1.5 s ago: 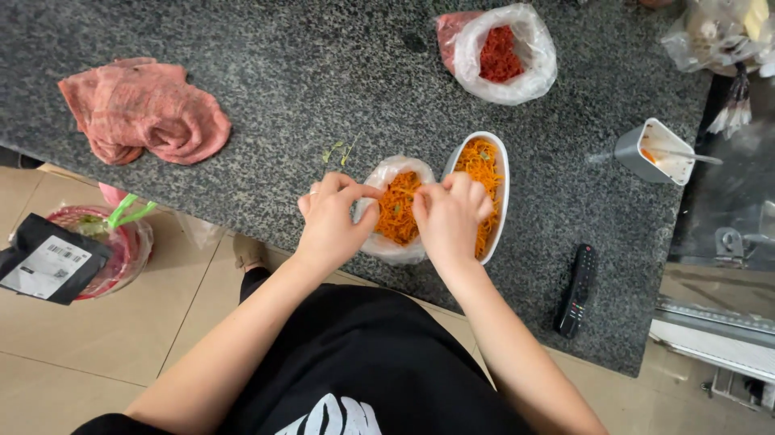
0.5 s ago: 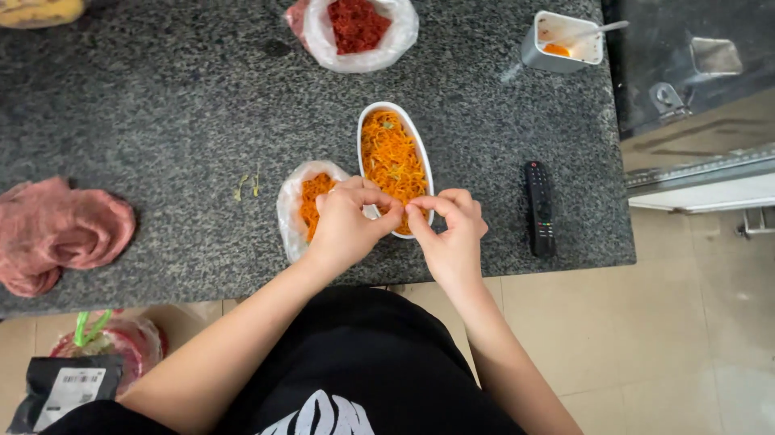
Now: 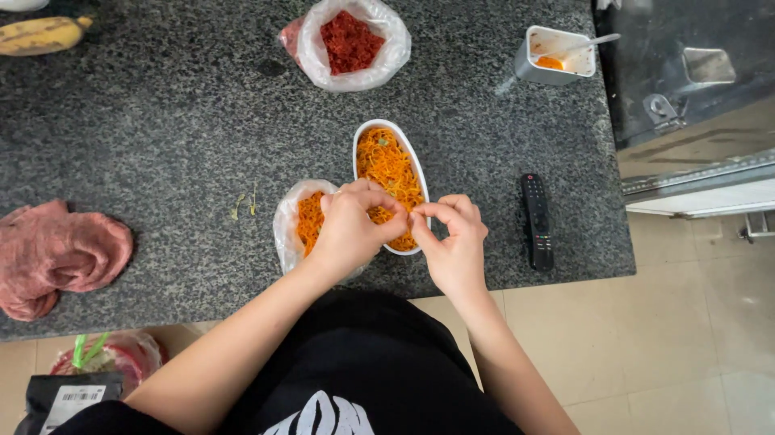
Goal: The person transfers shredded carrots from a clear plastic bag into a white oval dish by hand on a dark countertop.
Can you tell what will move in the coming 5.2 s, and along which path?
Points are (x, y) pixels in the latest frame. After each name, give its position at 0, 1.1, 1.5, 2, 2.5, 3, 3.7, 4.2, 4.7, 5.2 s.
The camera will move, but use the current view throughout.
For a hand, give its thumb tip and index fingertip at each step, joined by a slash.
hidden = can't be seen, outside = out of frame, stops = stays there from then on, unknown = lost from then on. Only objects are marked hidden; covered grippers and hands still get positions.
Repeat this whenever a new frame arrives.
pinch of shredded carrot: (408, 216) (398, 210) (406, 201) (396, 195) (405, 195) (409, 192) (409, 189) (406, 192) (403, 193) (414, 193)
left hand: (407, 219)/(395, 214) (394, 211)/(385, 209) (394, 207)/(388, 205) (389, 201)/(385, 198) (400, 201)/(394, 195) (404, 202)/(398, 195) (403, 194)/(400, 193) (400, 197)/(394, 192) (394, 193)/(392, 187) (409, 198)/(405, 193)
right hand: (414, 219)/(419, 212) (401, 212)/(406, 206) (418, 199)/(420, 194) (402, 202)/(404, 198) (409, 202)/(414, 196) (414, 200)/(417, 196) (419, 194)/(421, 189) (410, 199)/(412, 193) (411, 201)/(413, 199) (415, 203)/(420, 196)

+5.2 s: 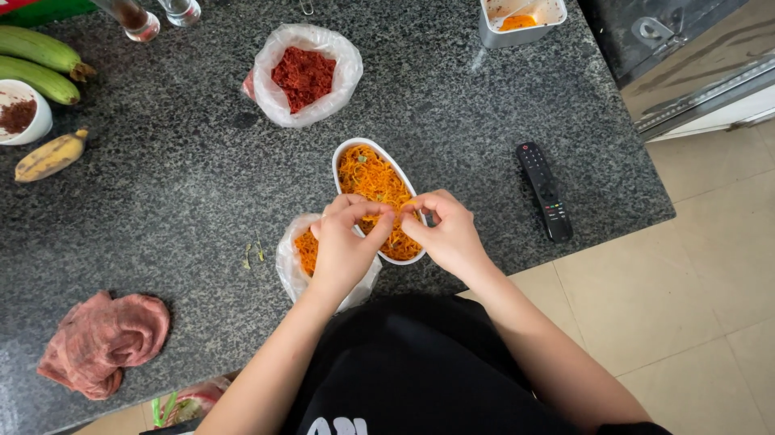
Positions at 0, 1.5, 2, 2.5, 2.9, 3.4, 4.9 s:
left hand: (392, 220)/(387, 215) (375, 212)/(371, 205) (295, 253)/(293, 243) (285, 290)/(282, 272) (273, 298)/(273, 271) (280, 300)/(269, 272) (394, 226)/(390, 220)
right hand: (404, 220)/(409, 210) (407, 213)/(404, 209) (405, 245)/(404, 235) (338, 261)/(323, 249) (336, 255)/(321, 239) (331, 262)/(331, 255) (410, 218)/(411, 211)

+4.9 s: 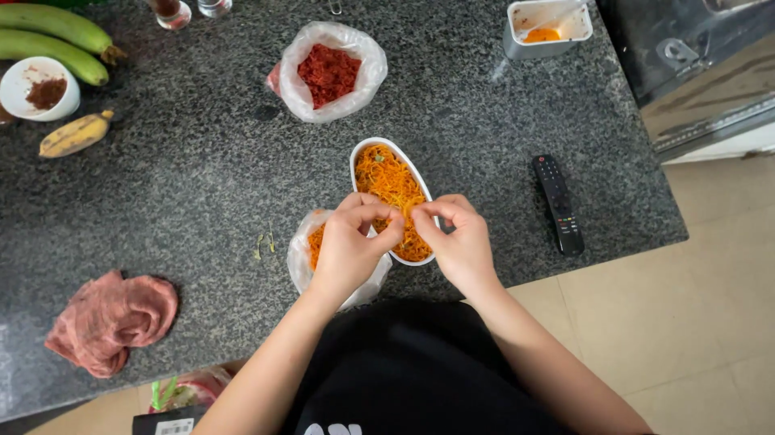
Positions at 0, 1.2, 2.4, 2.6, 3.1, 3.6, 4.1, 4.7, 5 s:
left hand: (401, 224)/(398, 218) (401, 221)/(395, 214) (398, 225)/(398, 226) (394, 217)/(393, 219) (399, 221)/(395, 218) (403, 229)/(397, 224) (389, 214)/(388, 215) (391, 211)/(389, 202) (325, 228)/(326, 214)
right hand: (417, 217)/(418, 211) (410, 215)/(413, 207) (423, 205)/(422, 207) (428, 205)/(423, 206) (411, 220)/(412, 212) (410, 225)/(414, 218) (420, 210)/(428, 205) (421, 208)/(423, 199) (419, 216)/(421, 207)

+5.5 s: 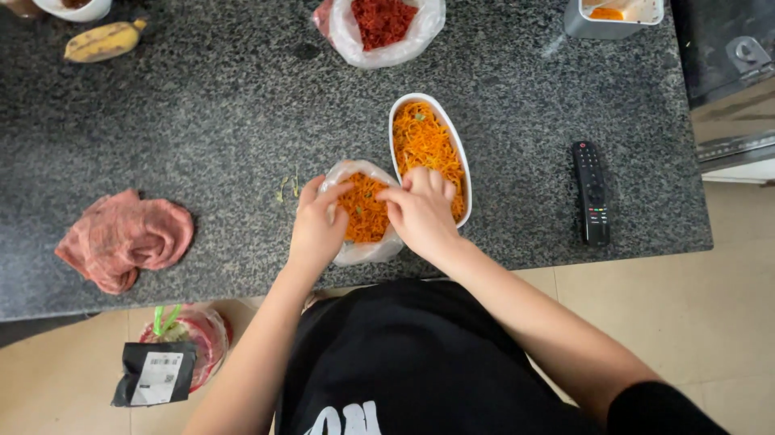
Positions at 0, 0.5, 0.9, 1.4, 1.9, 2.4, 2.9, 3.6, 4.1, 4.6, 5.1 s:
pinch of shredded carrot: hidden hidden hidden (364, 197) (373, 203) (384, 196) (382, 198) (425, 170) (449, 169) stops
left hand: (337, 210)/(346, 185) (327, 214)/(341, 174) (328, 213)/(339, 177) (344, 214)/(340, 198) (365, 216)/(358, 200) (361, 219)/(355, 187) (367, 219)/(364, 203) (396, 200)/(391, 193) (436, 170)/(435, 170) (442, 172)/(437, 170) (449, 178)/(442, 173)
right hand: (388, 210)/(380, 202) (368, 183)/(363, 173) (370, 178)/(363, 174) (382, 197)/(387, 191) (383, 200)/(389, 197) (397, 192)/(401, 190) (394, 194)/(399, 190) (450, 165)/(444, 162) (463, 175)/(464, 173) (468, 177)/(475, 170) (457, 180)/(465, 175)

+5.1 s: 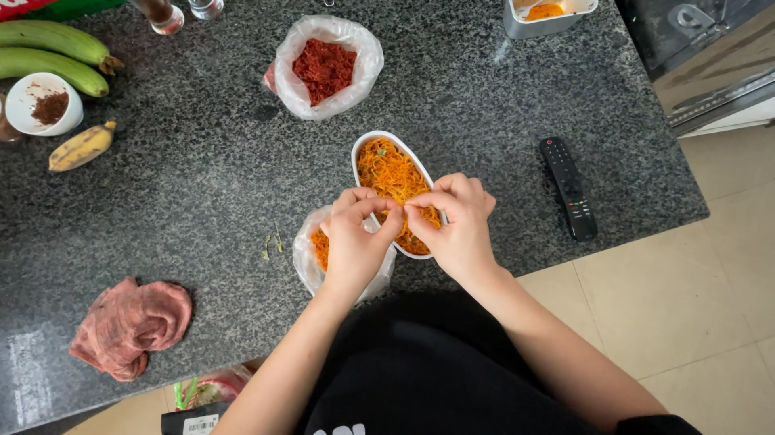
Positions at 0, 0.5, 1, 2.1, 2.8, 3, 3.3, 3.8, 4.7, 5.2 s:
pinch of shredded carrot: (403, 205) (410, 208) (412, 206) (416, 207) (414, 204) (416, 203) (417, 212) (415, 216) (409, 201) hidden
left hand: (400, 213)/(395, 209) (398, 218)/(394, 216) (406, 213)/(401, 209) (401, 217)/(400, 220) (402, 215)/(400, 210) (404, 212)/(405, 209) (416, 224)/(409, 218) (414, 224)/(407, 221) (390, 207)/(387, 200) (380, 210)/(379, 203)
right hand: (409, 214)/(415, 208) (421, 203)/(423, 198) (420, 210)/(423, 203) (435, 201)/(434, 197) (427, 210)/(426, 206) (428, 207)/(427, 206) (424, 211)/(424, 210) (421, 220)/(423, 215) (425, 216)/(428, 207) (426, 221)/(427, 215)

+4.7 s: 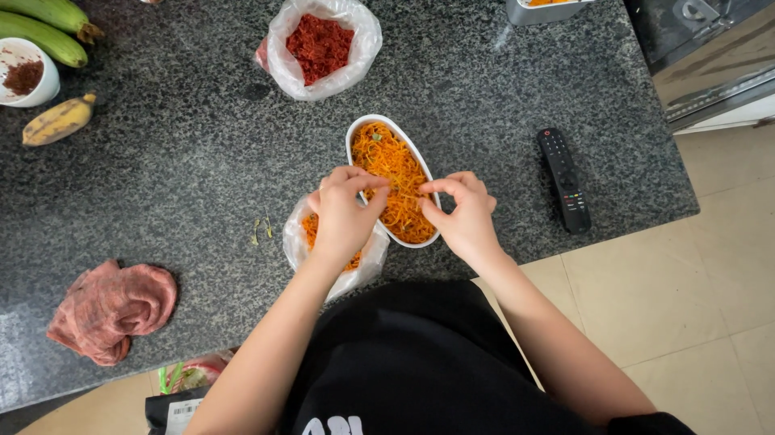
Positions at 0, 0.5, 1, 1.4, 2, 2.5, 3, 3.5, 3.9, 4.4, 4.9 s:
pinch of shredded carrot: hidden hidden hidden hidden (348, 220) (403, 189) (430, 173) (394, 192) (403, 190) (448, 169) (426, 177)
left hand: (386, 193)/(383, 186) (376, 196)/(375, 189) (313, 243)/(309, 233) (335, 257)/(319, 247) (353, 239)/(339, 227) (387, 207)/(380, 202) (366, 222)/(354, 221) (379, 211)/(372, 204) (391, 203)/(385, 196) (385, 188)/(381, 188) (405, 185)/(400, 181)
right hand: (421, 203)/(425, 194) (422, 208)/(423, 202) (411, 207)/(412, 199) (395, 220)/(395, 211) (363, 222)/(366, 211) (419, 185)/(421, 183) (440, 173)/(438, 169) (408, 195)/(410, 188) (418, 188)/(418, 187) (462, 159)/(457, 160) (441, 177)/(439, 174)

